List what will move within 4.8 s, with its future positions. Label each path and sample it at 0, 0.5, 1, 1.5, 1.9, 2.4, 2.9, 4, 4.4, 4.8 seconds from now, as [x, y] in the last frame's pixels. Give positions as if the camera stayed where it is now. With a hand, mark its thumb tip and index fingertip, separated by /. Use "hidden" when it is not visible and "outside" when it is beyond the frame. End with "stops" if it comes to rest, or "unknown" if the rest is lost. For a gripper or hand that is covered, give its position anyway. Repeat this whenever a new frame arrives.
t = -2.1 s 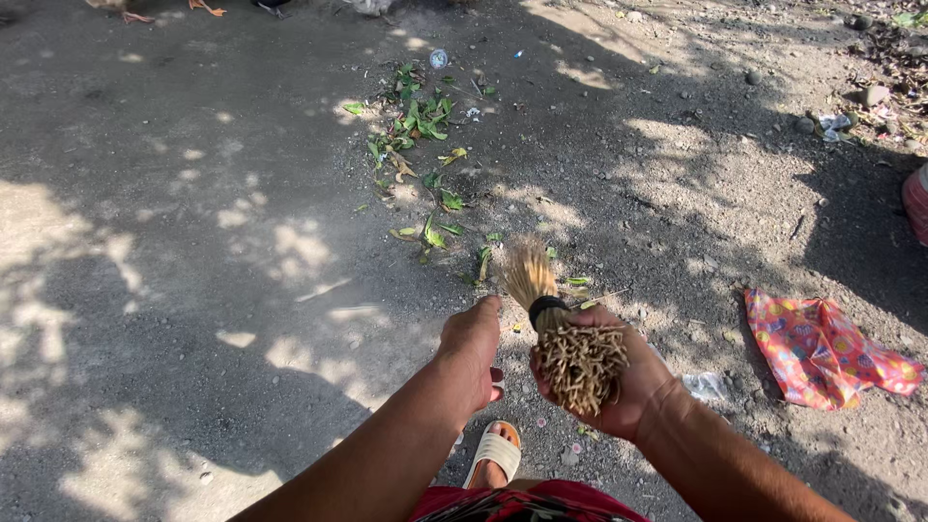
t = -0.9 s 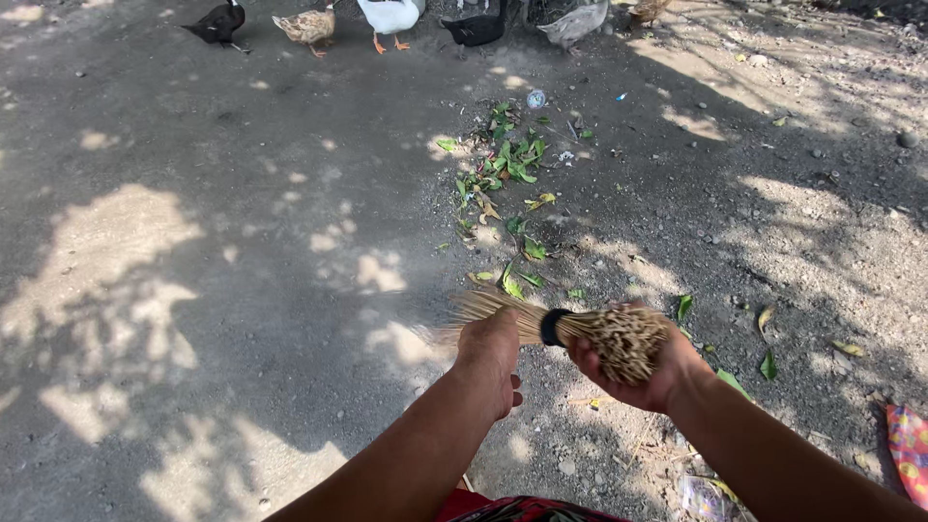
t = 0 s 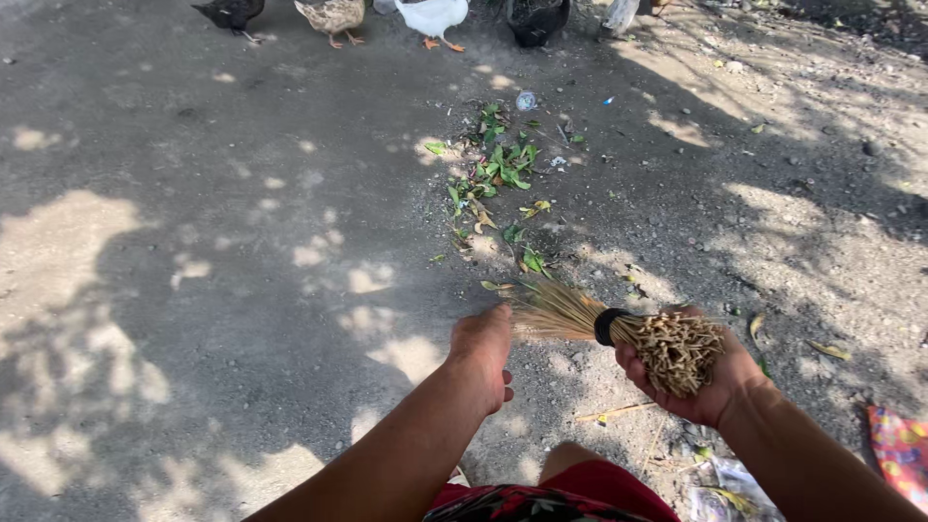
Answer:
stick broom with black band: [612, 328] [524, 266] [584, 214] [611, 205] [532, 175] [517, 141] [508, 141] [418, 98] [456, 113] [466, 57]
pile of green leaves: [497, 177] [497, 177] [529, 116] [546, 104] [546, 104] [503, 72] [495, 139] [495, 139] [495, 139] [515, 114]
left hand: [505, 307]/[495, 326] [502, 278]/[498, 310] [531, 214]/[522, 242] [533, 196]/[527, 228] [515, 180]/[509, 212] [478, 140]/[470, 171] [434, 123]/[433, 152] [442, 88]/[449, 105] [483, 111]/[483, 122] [475, 63]/[470, 85]
right hand: [671, 323]/[617, 339] [584, 246]/[538, 268] [628, 207]/[589, 227] [649, 189]/[606, 208] [576, 154]/[540, 175] [551, 130]/[518, 154] [546, 122]/[510, 146] [481, 53]/[473, 100] [528, 77]/[530, 110] [536, 53]/[534, 80]

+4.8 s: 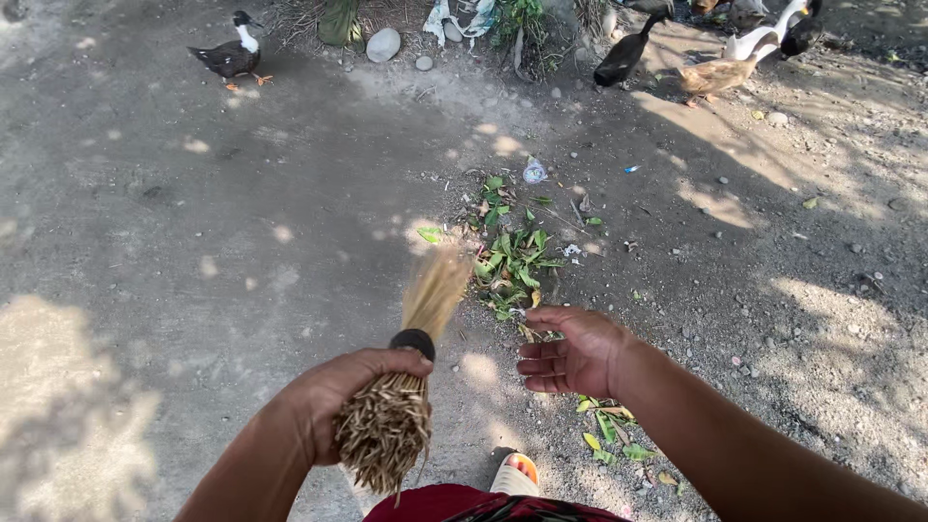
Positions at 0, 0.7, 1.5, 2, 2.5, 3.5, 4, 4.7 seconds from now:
stick broom with black band: [412, 347] [466, 326] [412, 240] [422, 214] [399, 201] [454, 151] [445, 136] [441, 105]
pile of green leaves: [510, 258] [538, 254] [499, 223] [478, 179] [473, 175] [527, 150] [546, 141] [546, 141]
pink plastic straw: hidden hidden hidden hidden [438, 196] [583, 304] [610, 324] [610, 324]
left hand: [423, 371]/[419, 389] [458, 336]/[461, 352] [420, 254]/[415, 273] [418, 202]/[420, 234] [423, 201]/[421, 219] [455, 142]/[455, 168] [467, 129]/[468, 148] [455, 102]/[454, 125]
right hand: [528, 313]/[526, 331] [563, 298]/[556, 315] [519, 229]/[518, 248] [515, 209]/[511, 224] [512, 199]/[508, 215] [543, 142]/[540, 160] [567, 136]/[565, 152] [569, 124]/[563, 138]

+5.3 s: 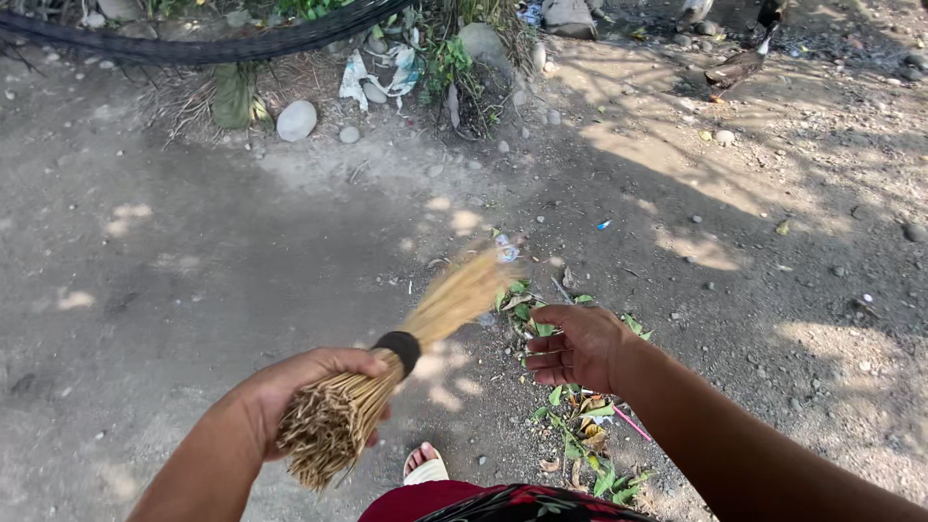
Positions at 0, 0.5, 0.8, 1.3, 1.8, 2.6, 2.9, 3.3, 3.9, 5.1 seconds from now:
stick broom with black band: [396, 352] [412, 310] [357, 276] [399, 295] [369, 236] [416, 207] [466, 219] [421, 202] [399, 146] [420, 143]
clear plastic cup: [505, 249] [505, 249] [505, 249] [505, 249] [505, 249] [505, 249] [505, 249] [532, 179] [492, 159] [492, 159]
pile of green leaves: [529, 313] [508, 295] [470, 269] [553, 321] stops
left hand: [378, 365]/[387, 386] [429, 302]/[431, 322] [352, 280]/[357, 306] [416, 292]/[415, 311] [387, 233]/[391, 251] [432, 209]/[432, 229] [468, 210]/[469, 235] [434, 205]/[434, 224] [391, 141]/[394, 168] [441, 141]/[441, 151]
right hand: [535, 314]/[534, 324] [540, 297]/[535, 306] [487, 273]/[486, 283] [515, 289]/[516, 301] [516, 250]/[519, 265] [563, 222]/[557, 235] [588, 220]/[583, 235] [562, 210]/[553, 222] [528, 162]/[523, 178] [527, 150]/[526, 168]

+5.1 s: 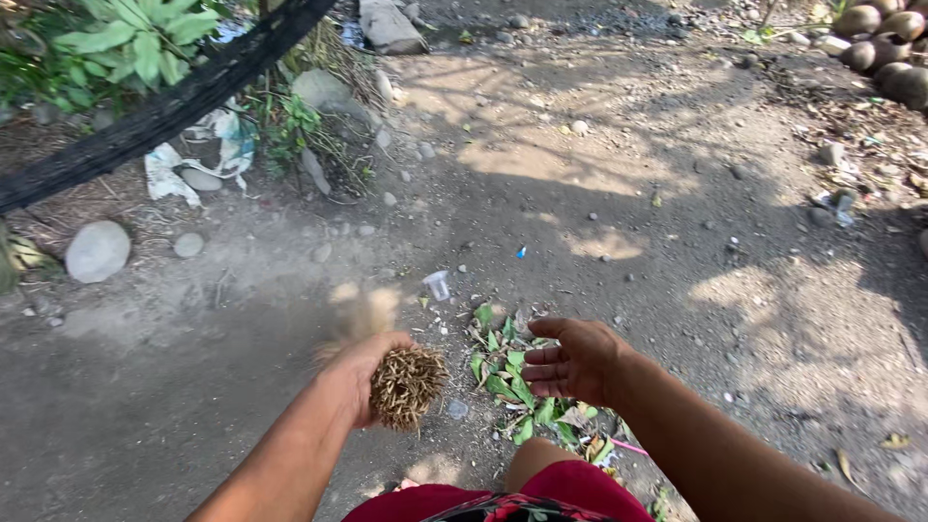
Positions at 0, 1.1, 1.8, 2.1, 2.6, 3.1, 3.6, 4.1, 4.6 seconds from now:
stick broom with black band: [387, 358] [399, 252] [490, 218] [437, 190] [445, 142] [396, 139] [438, 83] [475, 98] [520, 49]
clear plastic cup: [436, 286] [481, 213] [572, 173] [607, 208] stops
left hand: [415, 343]/[421, 357] [386, 243]/[398, 273] [485, 212]/[489, 239] [446, 190]/[450, 208] [440, 135]/[443, 152] [419, 134]/[426, 142] [420, 68]/[421, 94] [436, 51]/[426, 82] [505, 34]/[488, 64]
right hand: [538, 324]/[530, 332] [541, 242]/[531, 254] [570, 212]/[562, 226] [561, 201]/[551, 215] [526, 163]/[523, 180] [499, 145]/[498, 167] [434, 77]/[416, 91] [491, 86]/[480, 105] [532, 43]/[522, 59]

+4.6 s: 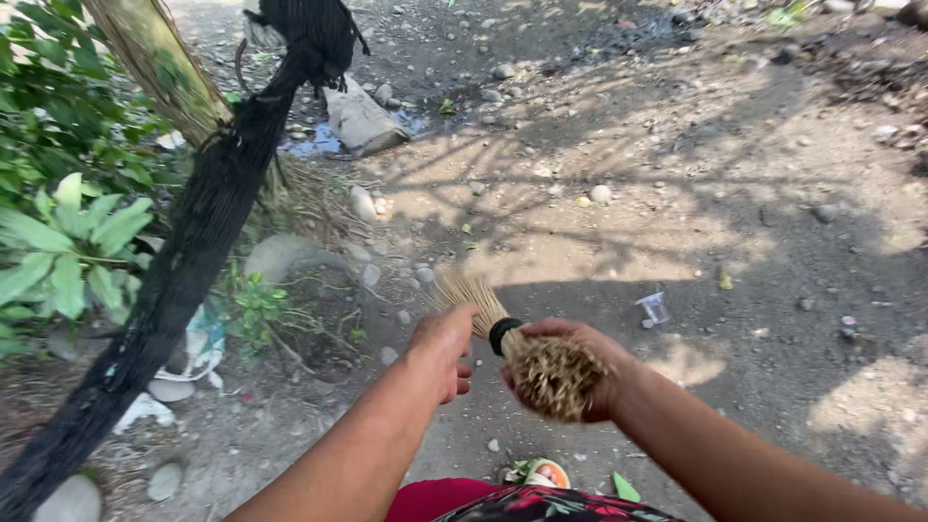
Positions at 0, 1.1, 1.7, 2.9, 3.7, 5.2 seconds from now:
stick broom with black band: [508, 338] [522, 223] [518, 177] [567, 99] [531, 55] [546, 1]
left hand: [478, 304]/[461, 328] [472, 204]/[462, 232] [446, 167]/[436, 192] [515, 98]/[503, 128] [457, 73]/[449, 98] outside/[494, 9]
right hand: [527, 330]/[514, 353] [534, 205]/[520, 214] [541, 154]/[521, 171] [584, 82]/[571, 99] [548, 40]/[535, 50] outside

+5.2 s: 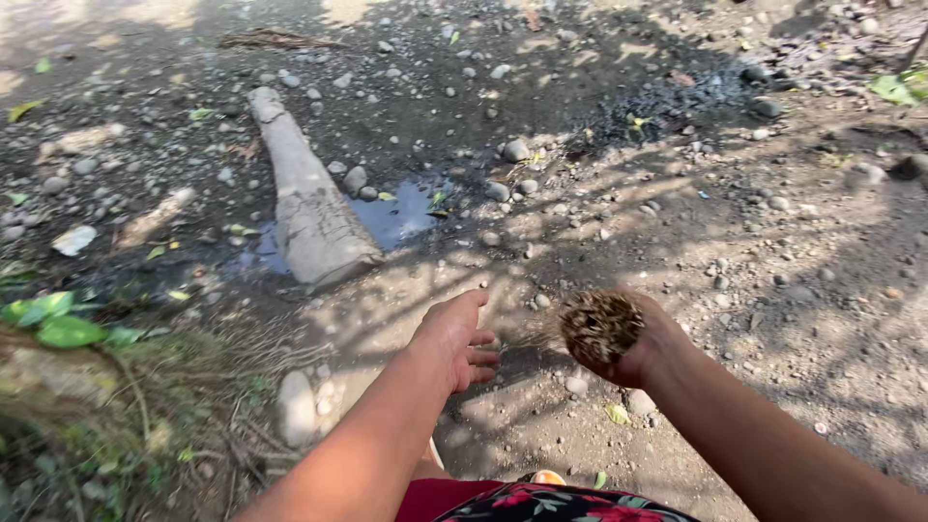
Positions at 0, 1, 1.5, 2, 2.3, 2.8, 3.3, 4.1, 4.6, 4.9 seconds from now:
stick broom with black band: [583, 326] [384, 172] [493, 203] [546, 189] [541, 155] [392, 75] [371, 79] [358, 73] [362, 59] [398, 85]
left hand: [483, 294]/[474, 310] [387, 181]/[395, 202] [430, 171]/[427, 194] [493, 151]/[489, 178] [492, 146]/[486, 173] [399, 88]/[406, 107] [361, 78]/[370, 94] [324, 74]/[334, 102] [344, 72]/[357, 99] [350, 73]/[356, 100]
right hand: [617, 289]/[578, 304] [395, 166]/[382, 175] [520, 181]/[493, 189] [583, 178]/[556, 184] [567, 130]/[541, 136] [406, 73]/[392, 82] [357, 67]/[347, 73] [370, 67]/[364, 71] [365, 57]/[357, 59] [408, 72]/[398, 75]

